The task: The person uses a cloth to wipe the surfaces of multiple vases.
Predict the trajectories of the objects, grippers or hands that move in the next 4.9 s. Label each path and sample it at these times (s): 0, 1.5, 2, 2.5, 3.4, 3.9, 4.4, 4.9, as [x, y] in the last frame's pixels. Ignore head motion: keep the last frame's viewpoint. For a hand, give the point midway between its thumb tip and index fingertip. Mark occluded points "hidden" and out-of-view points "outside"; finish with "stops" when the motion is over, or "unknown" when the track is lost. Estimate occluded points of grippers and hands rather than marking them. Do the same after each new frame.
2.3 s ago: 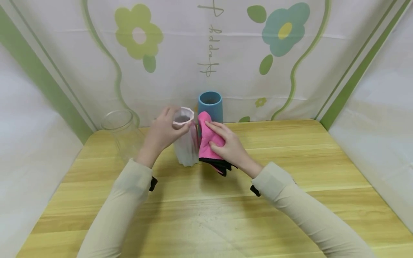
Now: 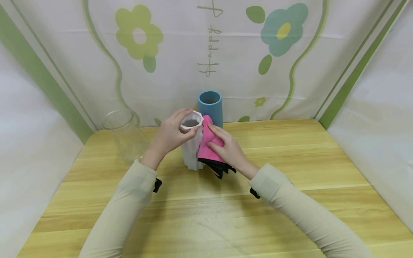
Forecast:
pink cloth with black trim: [210, 147] [211, 148] [211, 150] [214, 162] [208, 148] [214, 163] [212, 155] [206, 146]
right hand: [207, 134] [207, 135] [207, 139] [208, 151] [204, 136] [207, 153] [207, 142] [204, 133]

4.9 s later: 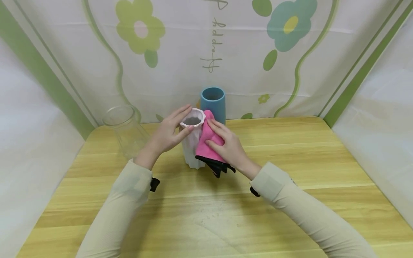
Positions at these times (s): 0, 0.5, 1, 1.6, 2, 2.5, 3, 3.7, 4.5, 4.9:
pink cloth with black trim: [209, 144] [213, 155] [216, 160] [210, 142] [213, 153] [217, 161] [211, 148] [213, 158] [207, 145] [207, 146]
right hand: [207, 131] [209, 142] [210, 148] [207, 129] [209, 140] [211, 150] [208, 134] [208, 146] [204, 131] [204, 134]

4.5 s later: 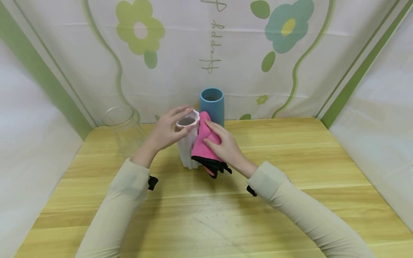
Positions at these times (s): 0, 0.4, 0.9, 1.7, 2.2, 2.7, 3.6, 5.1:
pink cloth with black trim: [206, 145] [206, 146] [212, 162] [207, 144] [209, 152] [212, 160] [208, 147] [207, 145]
right hand: [203, 131] [203, 135] [206, 149] [202, 132] [204, 140] [206, 148] [204, 135] [203, 132]

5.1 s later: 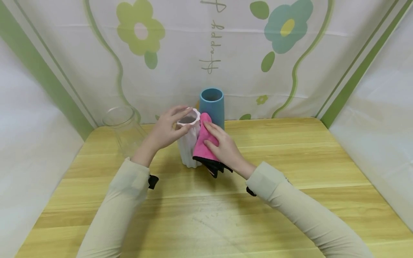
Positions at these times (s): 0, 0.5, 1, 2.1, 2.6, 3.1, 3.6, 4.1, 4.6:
pink cloth with black trim: [206, 145] [210, 156] [212, 161] [210, 160] [209, 155] [206, 146] [211, 161] [209, 153] [205, 145]
right hand: [203, 132] [204, 143] [205, 148] [205, 147] [204, 142] [202, 133] [205, 149] [203, 140] [202, 131]

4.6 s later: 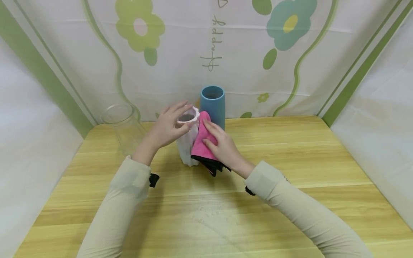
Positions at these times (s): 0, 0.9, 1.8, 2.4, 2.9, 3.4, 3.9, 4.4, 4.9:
pink cloth with black trim: [205, 143] [209, 152] [209, 155] [209, 151] [205, 145] [209, 160] [206, 146] [206, 149] [209, 159]
right hand: [203, 130] [204, 139] [203, 143] [203, 139] [202, 132] [203, 148] [203, 133] [202, 135] [203, 147]

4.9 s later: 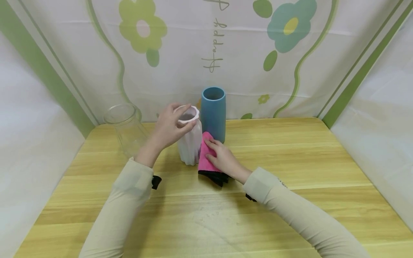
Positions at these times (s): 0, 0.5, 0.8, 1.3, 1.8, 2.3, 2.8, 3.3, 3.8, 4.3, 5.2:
pink cloth with black trim: [210, 159] [206, 145] [205, 144] [209, 155] [209, 155] [205, 144] [207, 152] [208, 157] [205, 145] [205, 150] [208, 152]
right hand: [204, 147] [203, 131] [203, 130] [204, 143] [204, 142] [202, 131] [203, 139] [203, 144] [202, 132] [202, 137] [203, 139]

